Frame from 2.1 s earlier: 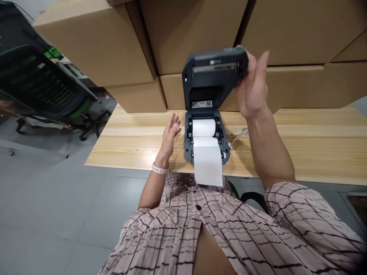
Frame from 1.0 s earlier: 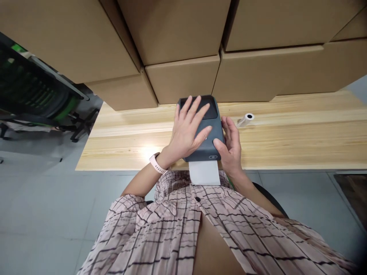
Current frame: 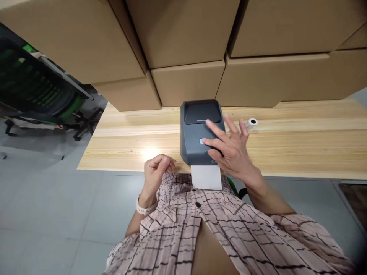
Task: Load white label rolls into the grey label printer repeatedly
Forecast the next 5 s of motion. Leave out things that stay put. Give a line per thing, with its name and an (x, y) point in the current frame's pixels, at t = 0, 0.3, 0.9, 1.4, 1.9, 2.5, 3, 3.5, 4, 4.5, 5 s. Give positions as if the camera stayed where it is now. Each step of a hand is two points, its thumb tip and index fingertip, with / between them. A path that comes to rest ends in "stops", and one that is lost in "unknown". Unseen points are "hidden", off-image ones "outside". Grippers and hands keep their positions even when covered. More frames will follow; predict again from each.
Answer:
grey label printer: (202, 132) (203, 132) (205, 125) (203, 104) stops
large white label roll: (206, 177) (206, 177) (206, 177) (206, 177) (198, 124) (234, 101) (232, 102) (227, 106) stops
small white label roll: (252, 124) (252, 124) (252, 124) (252, 124) (252, 124) (252, 124) (252, 124) (252, 124) (357, 130) (198, 133) (200, 134)
left hand: (171, 155)/(176, 162) (192, 163)/(174, 136) (177, 140)/(176, 118) (191, 130)/(182, 104) (186, 131)/(182, 110) (185, 132)/(186, 117) (185, 132)/(186, 117) (185, 133)/(186, 117) (185, 132)/(186, 117) (187, 131)/(185, 117) (190, 130)/(187, 118)
right hand: (206, 149)/(199, 143) (218, 154)/(216, 137) (235, 144)/(239, 109) (213, 58)/(233, 16) (193, 131)/(189, 120) (230, 126)/(222, 81) (228, 109)/(227, 84) (250, 118)/(246, 109) (298, 143)/(228, 123) (194, 136)/(189, 131) (196, 138)/(194, 133)

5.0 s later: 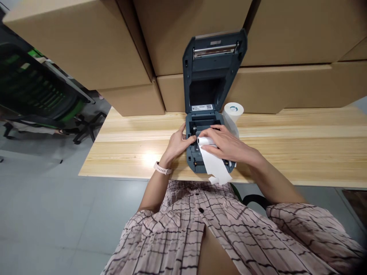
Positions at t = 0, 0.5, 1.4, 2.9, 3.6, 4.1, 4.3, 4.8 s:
grey label printer: (208, 112) (208, 112) (208, 111) (209, 113) (212, 143) (211, 138) stops
small white label roll: (205, 141) (205, 141) (206, 141) (216, 179) stops
left hand: (195, 137)/(191, 124) (196, 137)/(191, 124) (196, 136)/(191, 124) (185, 119)/(189, 127) (226, 136)/(223, 109) (213, 162)/(217, 139) (214, 188)/(216, 184) (194, 179)/(198, 167)
right hand: (202, 146)/(199, 140) (205, 153)/(202, 147) (203, 167)/(201, 155) (278, 31)/(234, 30) (225, 150)/(214, 131) (226, 149)/(213, 135) (228, 148)/(213, 137) (220, 162)/(208, 148)

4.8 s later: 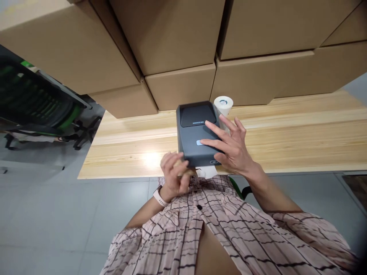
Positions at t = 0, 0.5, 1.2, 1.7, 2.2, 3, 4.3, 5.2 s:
grey label printer: (199, 134) (201, 127) (197, 108) stops
large white label roll: (222, 106) (222, 106) (222, 106) (222, 106) (222, 106) (222, 106) (211, 112) (196, 126)
small white label roll: (206, 172) (206, 172) (206, 172) (196, 136) (262, 126) (243, 126) (234, 123) (234, 123)
left hand: (185, 173)/(188, 161) (168, 134)/(170, 127) (189, 132)/(178, 114) (188, 133)/(172, 112) (185, 133)/(173, 114) (185, 133)/(176, 115) stops
right hand: (209, 155)/(198, 143) (235, 150)/(226, 114) (204, 59)/(219, 23) (191, 133)/(189, 135) (264, 127)/(251, 112) (242, 135)/(239, 116) (211, 126)/(199, 110) (199, 160)/(191, 148)

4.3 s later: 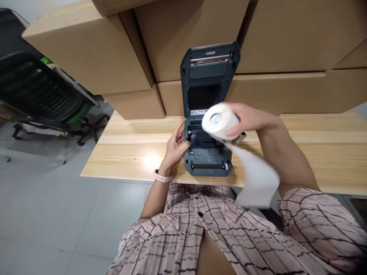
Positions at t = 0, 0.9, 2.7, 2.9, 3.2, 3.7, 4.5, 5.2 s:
grey label printer: (206, 117) (206, 116) (208, 131) (209, 141) (210, 142) (206, 141) (207, 146) (206, 145)
large white label roll: (220, 122) (203, 135) (210, 186) stops
left hand: (191, 141)/(184, 121) (191, 140)/(186, 123) (205, 175)/(179, 145) (195, 172)/(174, 145) (210, 141)/(199, 111) (240, 158)/(238, 128) (199, 158)/(183, 136) (205, 184)/(198, 193)
right hand: (220, 137)/(208, 119) (204, 169)/(197, 155) (232, 135)/(225, 98) (238, 163)/(222, 135) (227, 160)/(217, 146) (229, 163)/(218, 147) (227, 159)/(215, 153) (208, 163)/(207, 153)

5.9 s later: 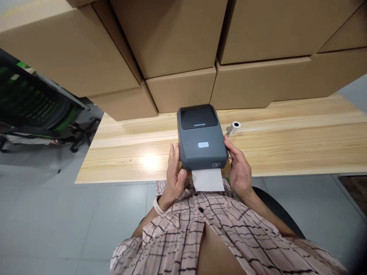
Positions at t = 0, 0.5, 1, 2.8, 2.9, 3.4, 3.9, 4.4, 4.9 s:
grey label printer: (201, 137) (201, 115) (198, 112) stops
small white label roll: (235, 128) (235, 128) (235, 128) (235, 128) (234, 126) (200, 134) (197, 139) stops
left hand: (185, 169)/(177, 146) (182, 126)/(172, 107) (187, 137)/(180, 115) (183, 139)/(178, 118) stops

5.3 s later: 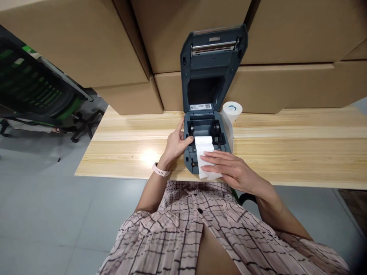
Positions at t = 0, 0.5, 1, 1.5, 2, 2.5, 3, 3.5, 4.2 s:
grey label printer: (207, 112) (207, 112) (207, 112) (208, 111) (207, 112) (211, 121) (213, 146) (208, 140) (207, 140)
small white label roll: (204, 141) (203, 141) (204, 141) (206, 141) (205, 141) (205, 141) (205, 141) (205, 141) (211, 177)
left hand: (192, 137)/(183, 117) (194, 136)/(184, 117) (195, 136)/(184, 117) (197, 135)/(184, 116) (198, 134)/(185, 116) (167, 140)/(158, 127) (225, 131)/(224, 102) (227, 139)/(224, 113) (207, 179)/(210, 181)
right hand: (217, 168)/(200, 168) (218, 169)/(202, 170) (218, 170)/(204, 174) (215, 172)/(205, 174) (235, 140)/(228, 127) (279, 60)/(227, 63) (209, 139)/(198, 118) (211, 142)/(201, 127) (219, 157)/(208, 150)

